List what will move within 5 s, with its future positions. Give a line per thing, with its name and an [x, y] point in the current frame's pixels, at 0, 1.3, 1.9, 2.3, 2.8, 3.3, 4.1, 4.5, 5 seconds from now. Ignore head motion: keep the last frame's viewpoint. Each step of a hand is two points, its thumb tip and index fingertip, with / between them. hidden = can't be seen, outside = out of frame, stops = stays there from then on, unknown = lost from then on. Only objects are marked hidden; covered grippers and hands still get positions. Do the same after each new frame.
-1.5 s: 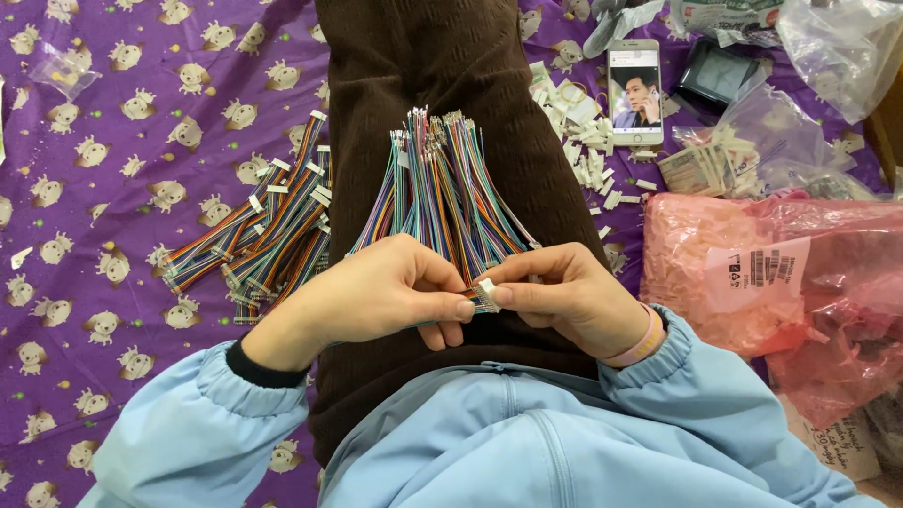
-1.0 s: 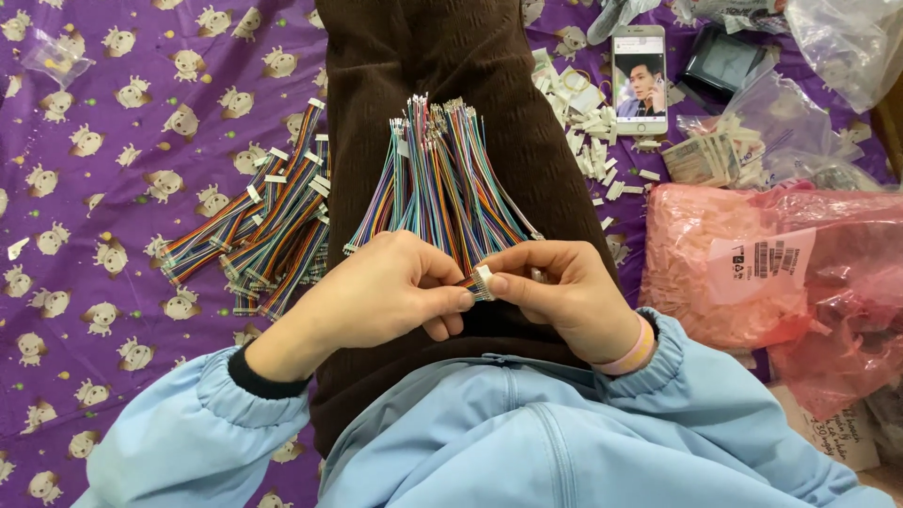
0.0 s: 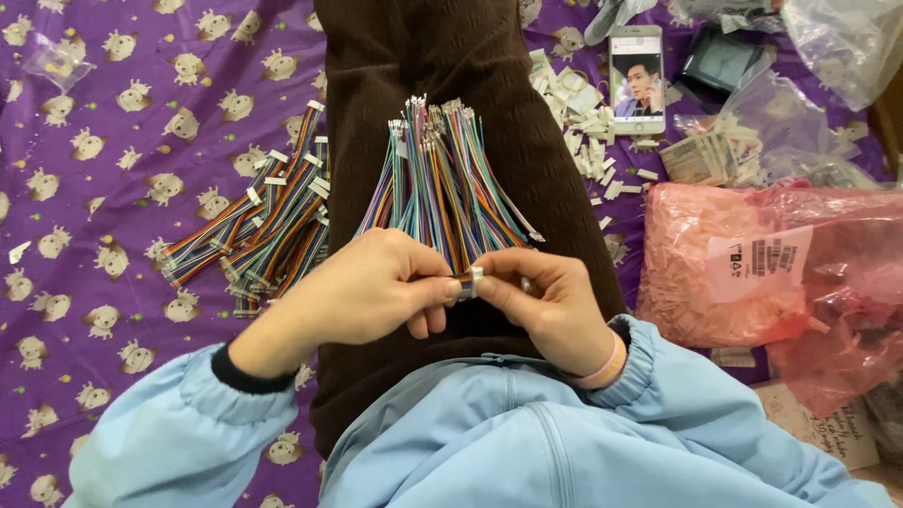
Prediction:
rainbow ribbon cable: [460, 285] [431, 281] [313, 229] hidden hidden hidden hidden hidden hidden
small white connector housing: [476, 281] [480, 269] [347, 204] hidden hidden hidden hidden hidden hidden
left hand: [444, 292]/[446, 325] [449, 289]/[439, 295] [335, 232]/[337, 214] [332, 265]/[342, 287] [482, 279]/[495, 251] [487, 268]/[487, 218] [484, 280]/[483, 271] [443, 248]/[515, 269] [490, 292]/[514, 253]
right hand: [480, 284]/[478, 274] [486, 268]/[482, 261] [552, 207]/[535, 202] [562, 201]/[545, 200] [508, 256]/[498, 265] [519, 244]/[509, 270] [522, 268]/[505, 288] [499, 306]/[479, 320] [489, 304]/[494, 325]

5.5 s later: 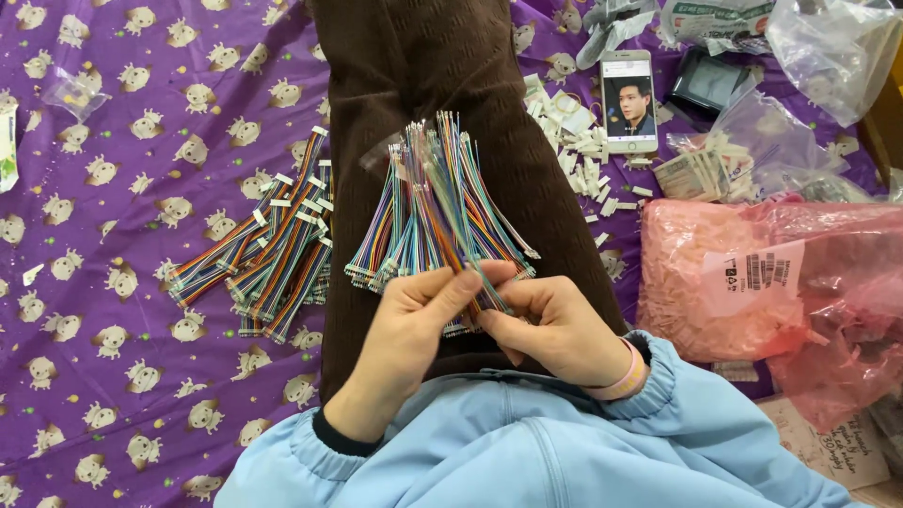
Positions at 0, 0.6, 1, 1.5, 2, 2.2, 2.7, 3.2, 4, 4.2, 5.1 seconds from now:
rainbow ribbon cable: [447, 233] [416, 258] [451, 333] [449, 341] [445, 343] [446, 345] [444, 347] [447, 349] [488, 327] [487, 326] [468, 312]
left hand: [479, 273]/[504, 260] [371, 194]/[401, 188] [421, 220]/[441, 210] [461, 263]/[471, 252] [485, 302]/[493, 293] [491, 301]/[498, 294] [487, 300]/[493, 300] [488, 301]/[499, 300] [496, 299]/[509, 298] [495, 300]/[506, 292] [472, 323]/[491, 321]
right hand: [484, 324]/[492, 348] [471, 346]/[452, 351] [470, 318]/[452, 322] [483, 280]/[464, 290] [496, 258]/[473, 268] [494, 259]/[475, 268] [490, 259]/[466, 271] [484, 262]/[482, 299] [506, 269]/[490, 276] [505, 270]/[489, 274] [496, 312]/[470, 278]

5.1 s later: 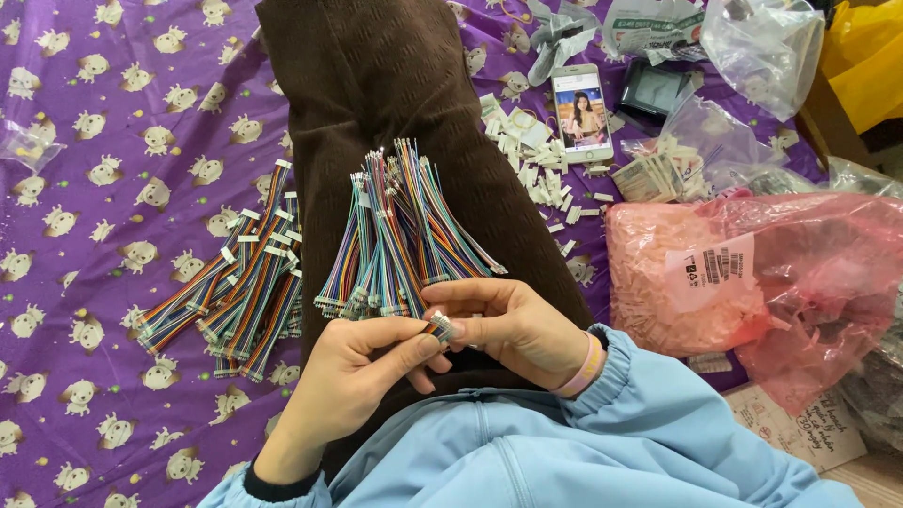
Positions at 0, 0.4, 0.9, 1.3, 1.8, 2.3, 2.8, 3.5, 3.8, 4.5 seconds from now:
rainbow ribbon cable: [427, 333] [434, 340] [411, 350] [406, 357] [431, 333] [431, 330] [427, 327] [399, 337] [402, 336] [407, 343]
small white connector housing: [446, 327] [449, 332] [461, 324] [460, 327] [451, 324] [449, 321] [442, 317] [456, 304] [460, 305] [456, 311]
left hand: [431, 345]/[451, 340] [433, 354]/[453, 355] [426, 350]/[432, 368] [428, 354]/[433, 372] [425, 350]/[428, 367] [424, 349]/[433, 360] [418, 339]/[427, 355] [417, 310]/[437, 312] [412, 307]/[429, 305] [422, 315]/[421, 330]
right hand: [456, 330]/[429, 298] [459, 338]/[444, 335] [478, 325]/[454, 318] [477, 327]/[453, 320] [467, 324]/[448, 319] [461, 325]/[452, 308] [446, 328]/[441, 308] [459, 312]/[454, 299] [464, 312]/[458, 298] [461, 321]/[454, 306]

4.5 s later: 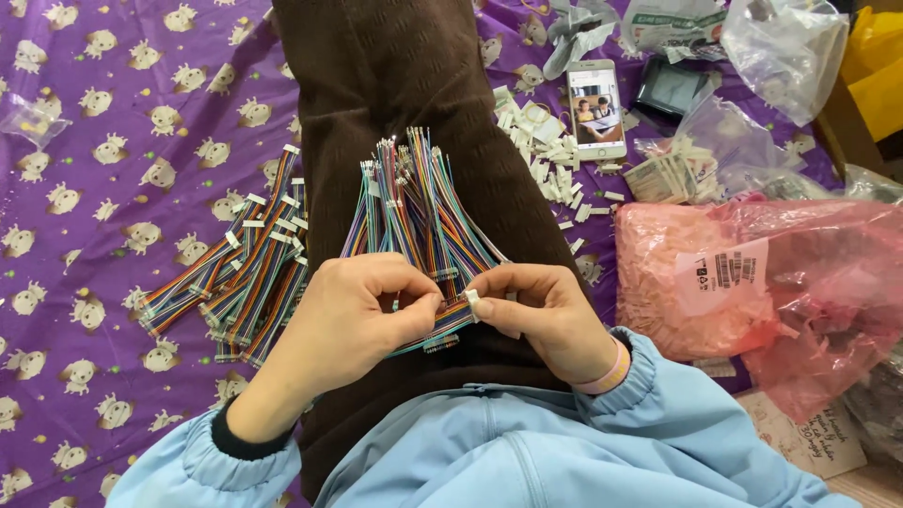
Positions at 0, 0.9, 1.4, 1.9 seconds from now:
rainbow ribbon cable: [423, 332] [432, 322] [441, 311] [369, 322]

